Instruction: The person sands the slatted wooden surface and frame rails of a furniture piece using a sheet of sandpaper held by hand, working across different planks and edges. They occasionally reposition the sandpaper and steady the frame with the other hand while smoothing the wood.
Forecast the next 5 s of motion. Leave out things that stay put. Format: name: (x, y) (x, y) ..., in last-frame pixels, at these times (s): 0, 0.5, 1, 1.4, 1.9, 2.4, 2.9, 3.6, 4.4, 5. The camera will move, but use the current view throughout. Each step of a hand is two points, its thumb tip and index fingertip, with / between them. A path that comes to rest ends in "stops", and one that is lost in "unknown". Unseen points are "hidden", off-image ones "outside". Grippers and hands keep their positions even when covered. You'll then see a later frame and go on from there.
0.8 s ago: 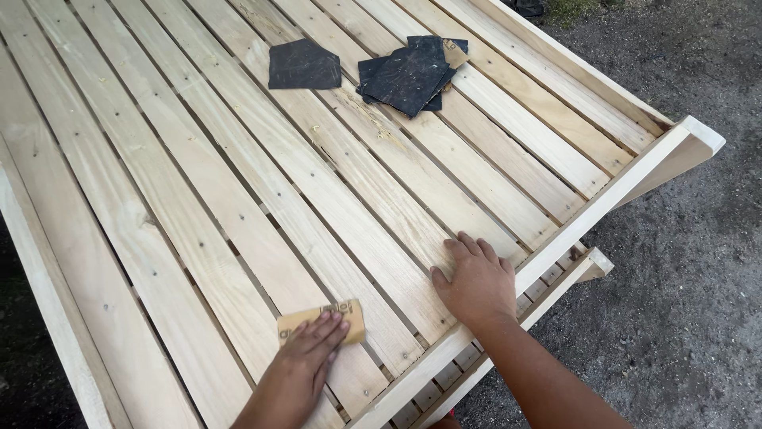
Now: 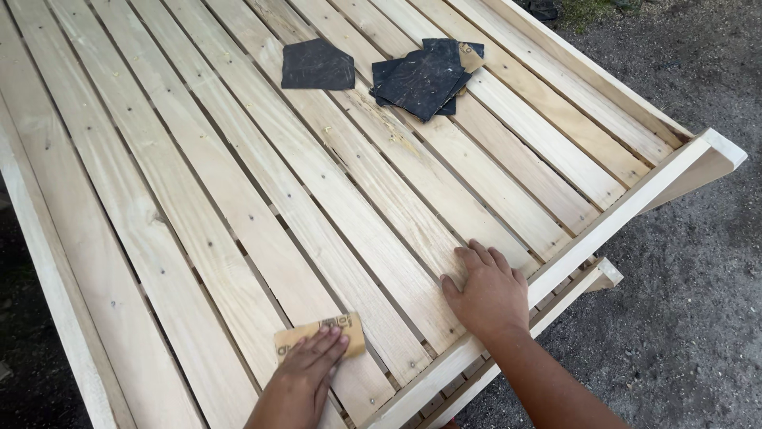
folded tan sandpaper: (320, 338) (293, 173) (343, 214) (422, 307) (307, 193) (431, 291) (426, 303) outside (331, 393) (250, 297)
left hand: (337, 348)/(347, 320) (319, 178)/(321, 160) (356, 229)/(365, 212) (428, 319)/(441, 300) (330, 210)/(335, 189) (445, 342)/(461, 330) (441, 348)/(456, 330) outside (336, 428)/(358, 403) (271, 318)/(278, 289)
right hand: (445, 279)/(462, 247) (448, 278)/(462, 249) (454, 276)/(461, 251) (457, 266)/(461, 250) (454, 265)/(461, 251) (456, 263)/(461, 250) (456, 261)/(461, 248) (462, 259)/(466, 240) (360, 307)/(385, 254) (340, 331)/(382, 256)

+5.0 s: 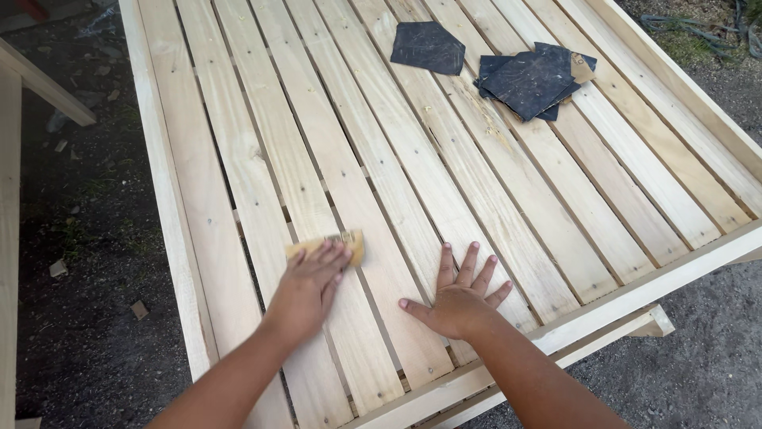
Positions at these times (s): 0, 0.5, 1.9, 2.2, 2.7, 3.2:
folded tan sandpaper: (326, 250) (279, 171) (308, 194) (317, 338) (320, 287) (301, 171)
left hand: (342, 275)/(352, 250) (300, 192)/(308, 174) (325, 218)/(336, 199) (316, 355)/(334, 332) (330, 311)/(345, 290) (322, 186)/(329, 170)
right hand: (399, 305)/(451, 245) (400, 305)/(452, 247) (408, 289)/(452, 244) stops

